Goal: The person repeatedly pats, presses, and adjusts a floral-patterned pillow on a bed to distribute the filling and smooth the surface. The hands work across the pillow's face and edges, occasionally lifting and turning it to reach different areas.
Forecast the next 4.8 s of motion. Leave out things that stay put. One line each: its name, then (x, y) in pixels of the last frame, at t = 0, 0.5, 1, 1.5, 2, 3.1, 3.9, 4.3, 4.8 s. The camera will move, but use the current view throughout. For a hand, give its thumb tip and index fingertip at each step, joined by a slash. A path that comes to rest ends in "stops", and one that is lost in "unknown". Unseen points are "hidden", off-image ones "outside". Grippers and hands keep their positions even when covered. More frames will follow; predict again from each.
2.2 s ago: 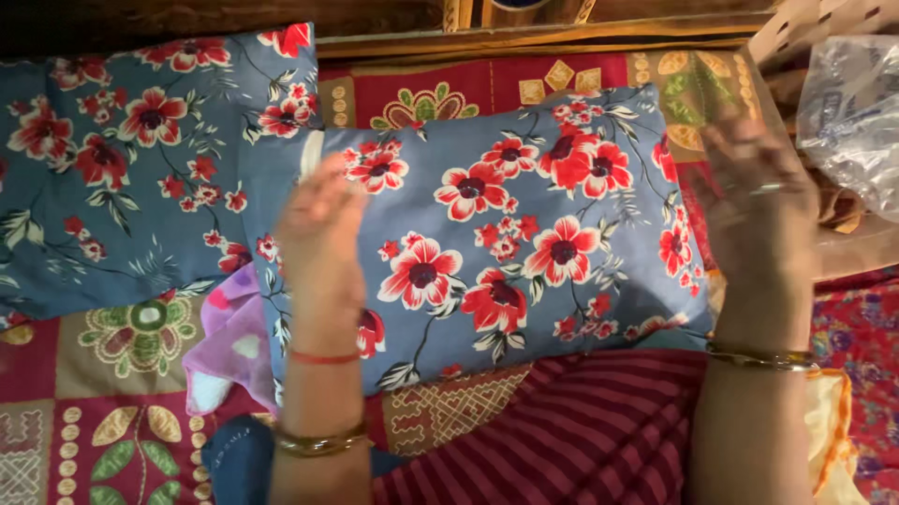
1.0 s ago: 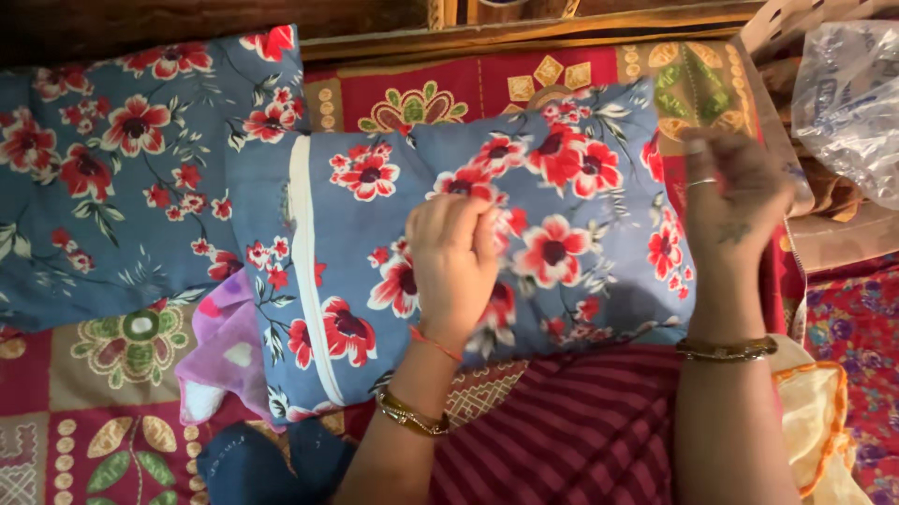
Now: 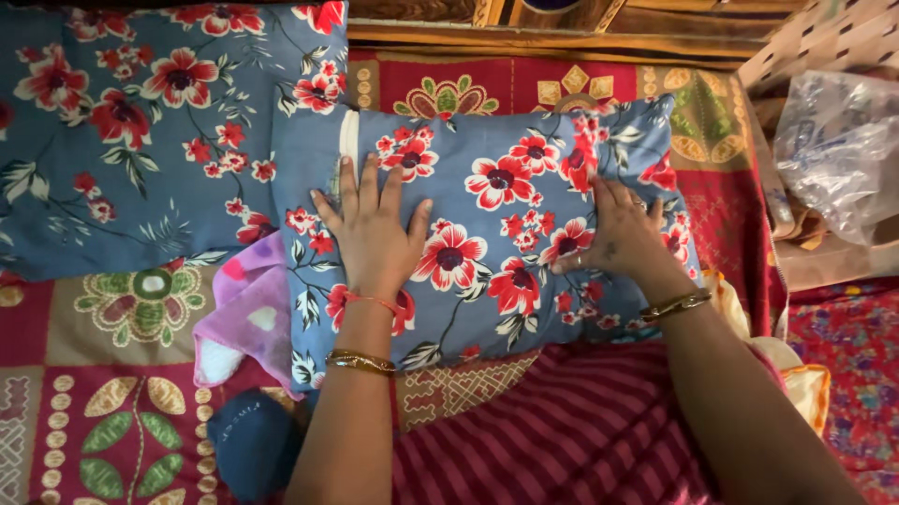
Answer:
blue floral pillow with white zipper: (485, 236) (497, 223) (499, 214) (482, 218) (481, 218) (488, 221) (496, 218) (497, 222) (494, 215)
left hand: (427, 204)/(397, 170) (413, 208)/(386, 175) (411, 207)/(388, 172) (411, 205)/(390, 174) (406, 207)/(385, 173) (408, 206)/(387, 172) (479, 212)/(419, 135) (479, 269)/(453, 191) (485, 208)/(477, 198)
right hand: (554, 275)/(599, 174) (583, 231)/(599, 192) (585, 198)/(611, 181) (588, 184)/(660, 105) (614, 153)/(622, 154) (501, 274)/(507, 181) (574, 148)/(582, 156) (618, 132)/(613, 142) (674, 108)/(640, 142)

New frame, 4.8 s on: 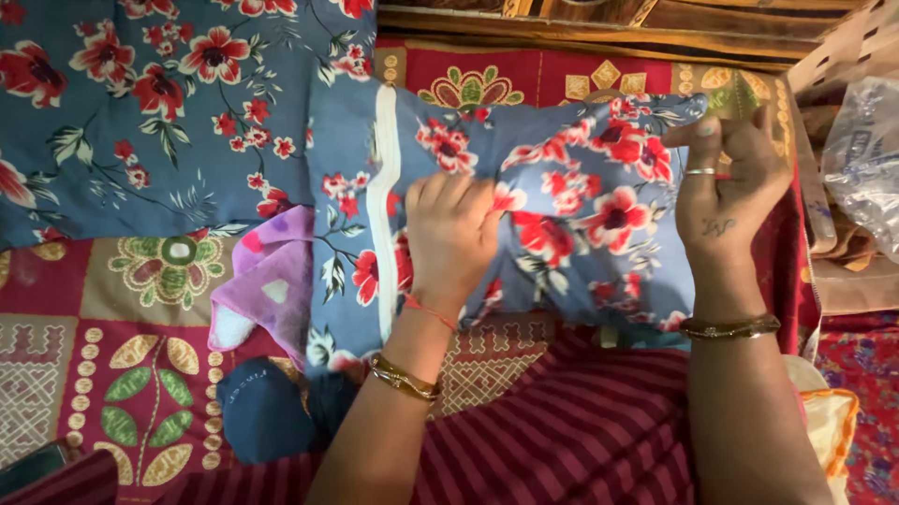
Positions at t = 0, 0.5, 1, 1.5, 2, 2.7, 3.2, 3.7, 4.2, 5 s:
blue floral pillow with white zipper: (508, 217) (533, 194) (538, 195) (533, 186) (532, 193) (536, 189) (539, 190) (523, 192) (572, 178) (563, 179)
left hand: (500, 209)/(492, 199) (463, 191)/(441, 147) (435, 268)/(422, 189) (414, 209)/(414, 186) (596, 260)/(577, 164) (561, 201)/(558, 188) (578, 186)/(566, 172) (402, 180)/(361, 149) (409, 196)/(368, 160) (408, 194)/(367, 164)
right hand: (714, 119)/(674, 152) (700, 124)/(672, 158) (685, 127)/(658, 157) (701, 126)/(666, 154) (780, 102)/(743, 131) (868, 102)/(817, 109) (748, 164)/(773, 139) (649, 253)/(708, 197) (768, 147)/(812, 133) (766, 140)/(784, 154)

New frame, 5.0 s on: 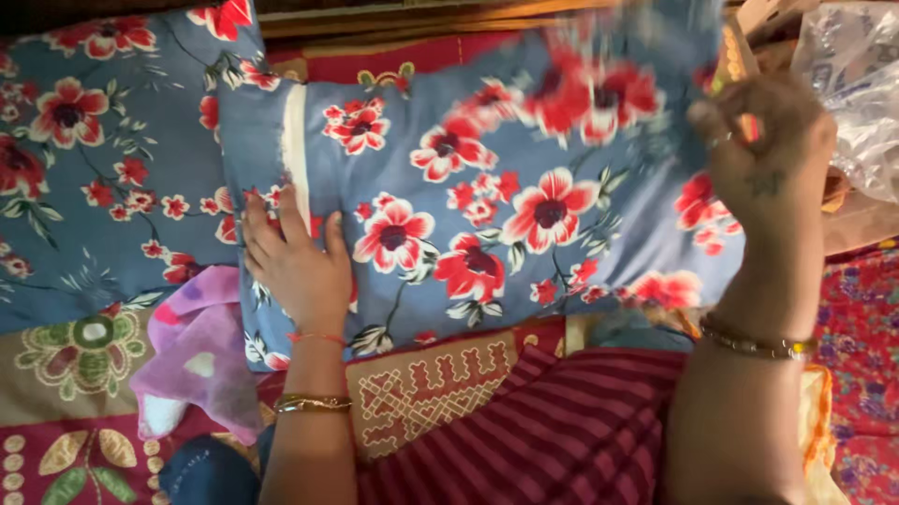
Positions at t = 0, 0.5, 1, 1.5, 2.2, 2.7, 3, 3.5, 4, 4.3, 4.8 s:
blue floral pillow with white zipper: (478, 196) (465, 206) (469, 209) (479, 195) (471, 219) (466, 218) (481, 194) (469, 219) (470, 231) (459, 244) (414, 92)
left hand: (337, 212)/(283, 187) (345, 212)/(291, 186) (514, 267)/(481, 171) (476, 215)/(471, 183) (611, 286)/(629, 149) (586, 227)/(591, 212) (591, 182)/(582, 149) (520, 200)/(476, 93) (523, 206)/(493, 161) (528, 227)/(493, 206) (497, 120)/(514, 102)
right hand: (701, 111)/(720, 125) (671, 100)/(680, 101) (663, 104)/(677, 105) (725, 70)/(728, 83) (762, 70)/(763, 78) (741, 68)/(738, 81) (841, 68)/(829, 73) (686, 107)/(708, 83) (615, 157)/(649, 98) (581, 195)/(599, 146) (707, 78)/(748, 73)

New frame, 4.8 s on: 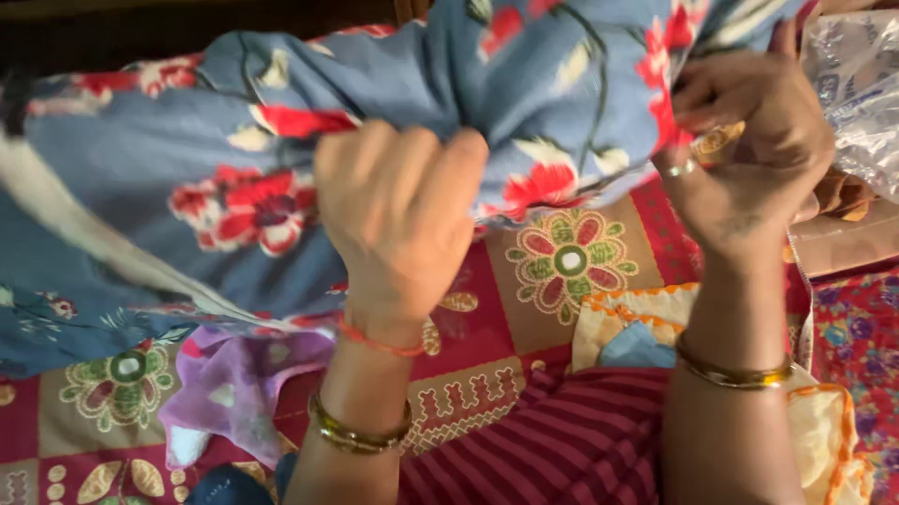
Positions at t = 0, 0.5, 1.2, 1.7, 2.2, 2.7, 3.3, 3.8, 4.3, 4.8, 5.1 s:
blue floral pillow with white zipper: (379, 154) (343, 141) (348, 142) (355, 147) (351, 144) (421, 259) (345, 223) (357, 216) (361, 217) (366, 226) (407, 229)
left hand: (455, 170)/(463, 156) (418, 97)/(345, 23) (350, 190)/(315, 167) (416, 272)/(413, 209) (386, 222)/(380, 203) (337, 176)/(347, 145) (479, 253)/(425, 170) (450, 180)/(442, 184) (471, 226)/(445, 157) (467, 227)/(447, 211) (480, 187)/(442, 208)
right hand: (646, 117)/(687, 109) (538, 228)/(537, 189) (593, 154)/(603, 130) (584, 175)/(597, 142) (598, 156)/(613, 120) (889, 89)/(862, 78) (550, 223)/(568, 145) (622, 134)/(639, 100) (601, 172)/(638, 109) (525, 229)/(521, 187) (576, 214)/(594, 166)

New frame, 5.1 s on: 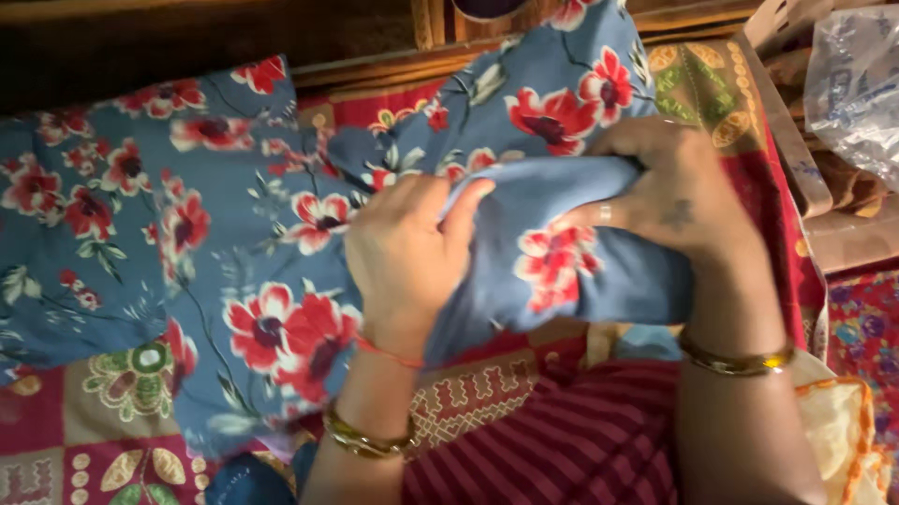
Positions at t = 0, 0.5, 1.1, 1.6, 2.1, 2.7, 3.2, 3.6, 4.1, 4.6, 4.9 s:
blue floral pillow with white zipper: (407, 231) (403, 264) (407, 277) (506, 246) (486, 249) (493, 249) (484, 237) (490, 232) (494, 234) (468, 257) (485, 267)
left hand: (481, 189)/(443, 210) (501, 265)/(453, 181) (491, 249)/(457, 223) (471, 151)/(446, 142) (409, 307)/(355, 204) (411, 267)/(392, 247) (410, 232)/(399, 227) (407, 219)/(391, 199) (488, 277)/(488, 251) (520, 259)/(458, 263) (603, 319)/(578, 216)
right hand: (578, 215)/(596, 166) (545, 256)/(548, 139) (538, 231)/(550, 197) (727, 93)/(757, 79) (613, 121)/(629, 116) (620, 128)/(633, 123) (639, 110)/(658, 107) (649, 119)/(659, 111) (634, 120)/(653, 113) (663, 108)/(678, 105) (712, 98)/(729, 87)

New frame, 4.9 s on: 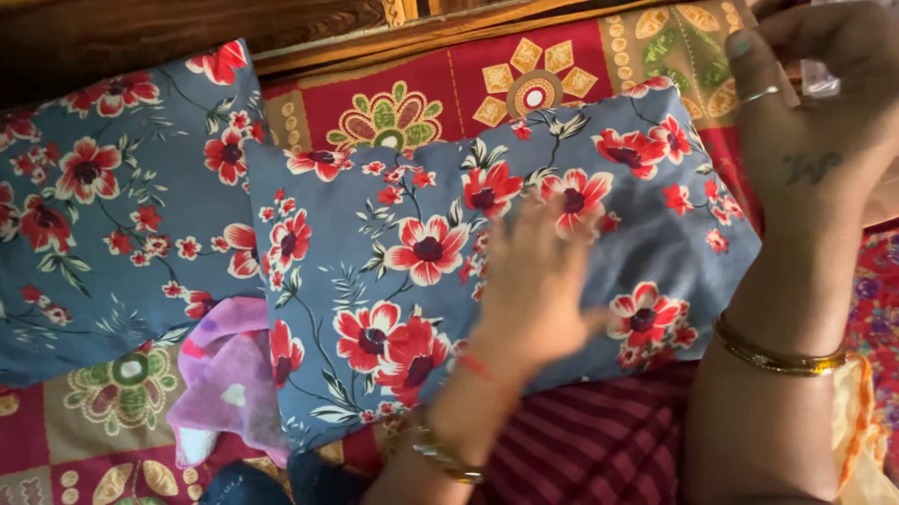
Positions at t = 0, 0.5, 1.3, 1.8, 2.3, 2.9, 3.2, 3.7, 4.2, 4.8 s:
blue floral pillow with white zipper: (492, 260) (490, 258) (505, 241) (503, 238) (486, 236) (484, 244) (501, 244) (516, 241) (527, 243) (489, 263)
left hand: (618, 311)/(592, 204) (552, 226)/(542, 224) (523, 200)/(480, 173) (520, 181)/(502, 183) (535, 211)/(525, 215) (462, 185)/(460, 225) (382, 230)/(344, 204) (425, 245)/(321, 171) (389, 217)/(363, 236) (338, 121)/(311, 121)
right hand: (747, 68)/(768, 55) (794, 57)/(807, 50) (597, 185)/(578, 172) (577, 198)/(564, 179) (576, 178)/(567, 150) (537, 204)/(536, 165) (651, 148)/(673, 98) (508, 239)/(505, 175) (509, 231)/(510, 179) (617, 85)/(624, 88)

